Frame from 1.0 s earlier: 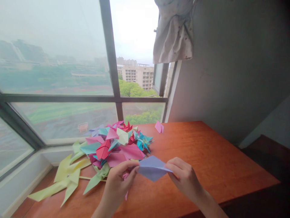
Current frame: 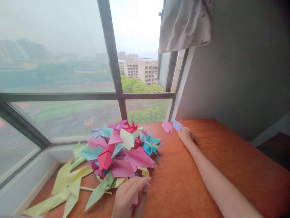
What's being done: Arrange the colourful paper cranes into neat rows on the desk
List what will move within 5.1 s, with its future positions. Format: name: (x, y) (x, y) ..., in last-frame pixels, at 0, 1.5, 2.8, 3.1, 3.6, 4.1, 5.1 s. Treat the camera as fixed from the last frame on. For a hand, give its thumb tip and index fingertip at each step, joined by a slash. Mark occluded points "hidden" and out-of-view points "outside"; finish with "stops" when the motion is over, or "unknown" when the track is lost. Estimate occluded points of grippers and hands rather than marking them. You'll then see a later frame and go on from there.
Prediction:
pink folded paper crane: (138, 158) (138, 158) (159, 150) (161, 147) (161, 146) (161, 146) (192, 125)
left hand: (144, 189)/(151, 182) (122, 165)/(125, 168) (149, 154)/(153, 146) (147, 151)/(149, 148) (145, 150)/(148, 148) (146, 149)/(147, 147) (155, 162)/(161, 160)
right hand: (181, 131)/(181, 130) (168, 147)/(165, 146) (170, 149)/(168, 147) (173, 146)/(172, 145) (173, 145)/(172, 144) (174, 144)/(172, 141) (195, 130)/(195, 130)

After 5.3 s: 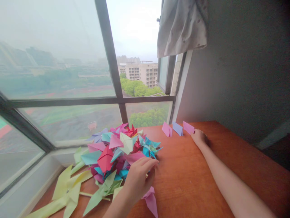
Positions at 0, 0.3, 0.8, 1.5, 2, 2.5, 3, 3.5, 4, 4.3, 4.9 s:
pink folded paper crane: (135, 157) (135, 157) (135, 157) (146, 159) (156, 145) (146, 149) stops
pink folded paper crane: (116, 141) (116, 141) (116, 141) (116, 141) (116, 141) (116, 141) (122, 140) (118, 141) (145, 140) (156, 149) (158, 153)
left hand: (152, 168)/(160, 166) (152, 169)/(160, 166) (137, 154)/(142, 151) (139, 154)/(143, 151) (142, 154)/(145, 150) (111, 144)/(108, 142) (116, 146)/(116, 143) (133, 156)/(138, 152) (128, 151)/(132, 146) (137, 152)/(137, 142) (144, 158)/(146, 154)
right hand: (193, 133)/(192, 133) (191, 132)/(191, 132) (189, 128)/(189, 127) (154, 157)/(153, 159) (166, 145)/(164, 145) (162, 148)/(159, 146) (164, 147)/(161, 146) (127, 149)/(123, 148) (157, 138)/(155, 136) (170, 144)/(170, 136) (168, 148)/(168, 145)

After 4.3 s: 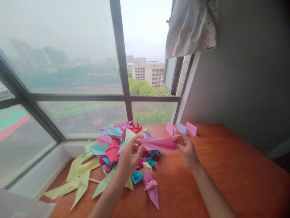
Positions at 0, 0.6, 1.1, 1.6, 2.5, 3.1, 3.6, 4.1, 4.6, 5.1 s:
pink folded paper crane: (159, 144) (161, 148) (158, 148) (157, 146) (205, 123) (202, 128) (200, 127) (203, 129) stops
left hand: (142, 146)/(142, 137) (148, 152)/(150, 149) (148, 151)/(152, 151) (146, 150)/(148, 150) (152, 156)/(157, 156) (152, 158)/(158, 157) (153, 160)/(159, 158) (134, 146)/(138, 143) (110, 168)/(109, 167) (108, 165)/(108, 160)
right hand: (173, 141)/(173, 134) (171, 145)/(171, 142) (164, 150)/(161, 147) (167, 147)/(164, 146) (210, 130)/(210, 130) (205, 135)/(206, 135) (201, 129)/(201, 127) (172, 137)/(170, 137) stops

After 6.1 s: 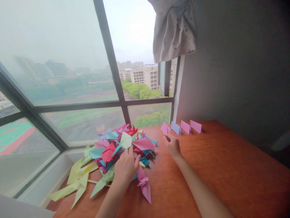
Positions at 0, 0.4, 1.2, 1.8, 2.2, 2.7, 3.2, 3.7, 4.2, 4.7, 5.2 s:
pale green folded paper crane: (126, 140) (128, 131) (164, 130) (150, 141) (150, 144) (150, 146) (149, 142) (193, 115) (206, 125) stops
left hand: (137, 155)/(133, 148) (134, 150)/(131, 139) (153, 156)/(158, 152) (140, 145)/(140, 139) (139, 148)/(142, 147) (144, 151)/(149, 150) (138, 146)/(139, 144) (142, 148)/(144, 146) (148, 155)/(153, 153) (147, 154)/(151, 151) (149, 161)/(154, 159)
right hand: (164, 137)/(161, 137) (164, 136)/(161, 137) (161, 136)/(159, 138) (161, 141)/(158, 141) (161, 143)/(157, 143) (150, 150)/(147, 151) (161, 140)/(159, 140) (198, 125)/(199, 125) (212, 132)/(212, 133) (215, 130)/(214, 130) unknown

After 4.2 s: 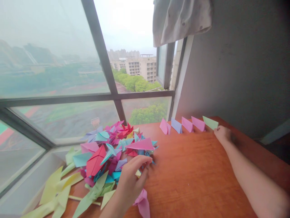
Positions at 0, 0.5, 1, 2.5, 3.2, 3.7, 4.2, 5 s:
pink folded paper crane: (141, 145) (141, 145) (141, 145) (159, 165) (152, 171) (153, 165) (172, 160) (226, 115)
left hand: (147, 166)/(152, 163) (145, 165)/(150, 161) (147, 171)/(154, 169) (147, 168)/(152, 164) (150, 171)/(157, 168) (142, 163)/(145, 162) (148, 167)/(152, 165) (159, 180)/(163, 182)

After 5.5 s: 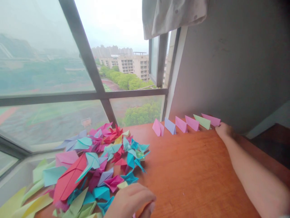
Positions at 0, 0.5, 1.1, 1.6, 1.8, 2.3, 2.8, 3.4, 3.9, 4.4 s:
pink folded paper crane: (212, 120) (212, 121) (215, 125) stops
light turquoise folded paper crane: (54, 175) (54, 175) (54, 175) (54, 175) (52, 176) (46, 178) (137, 163) (142, 158) (136, 156) (152, 139)
left hand: (149, 202)/(156, 204) (146, 204)/(154, 209) (140, 189)/(145, 192) (77, 165)/(80, 164) (56, 170)/(56, 170) (83, 172)/(90, 167) (130, 178)/(137, 176) (121, 164)/(124, 158) (118, 166)/(118, 162) (111, 164)/(114, 158)
right hand: (218, 127)/(218, 128) (215, 127)/(213, 124) (152, 151)/(151, 150) (154, 152)/(153, 151) (153, 152)/(151, 152) (153, 152)/(151, 152) (149, 169)/(145, 152) (152, 155)/(149, 153) (150, 160)/(148, 158) (159, 148)/(161, 153)

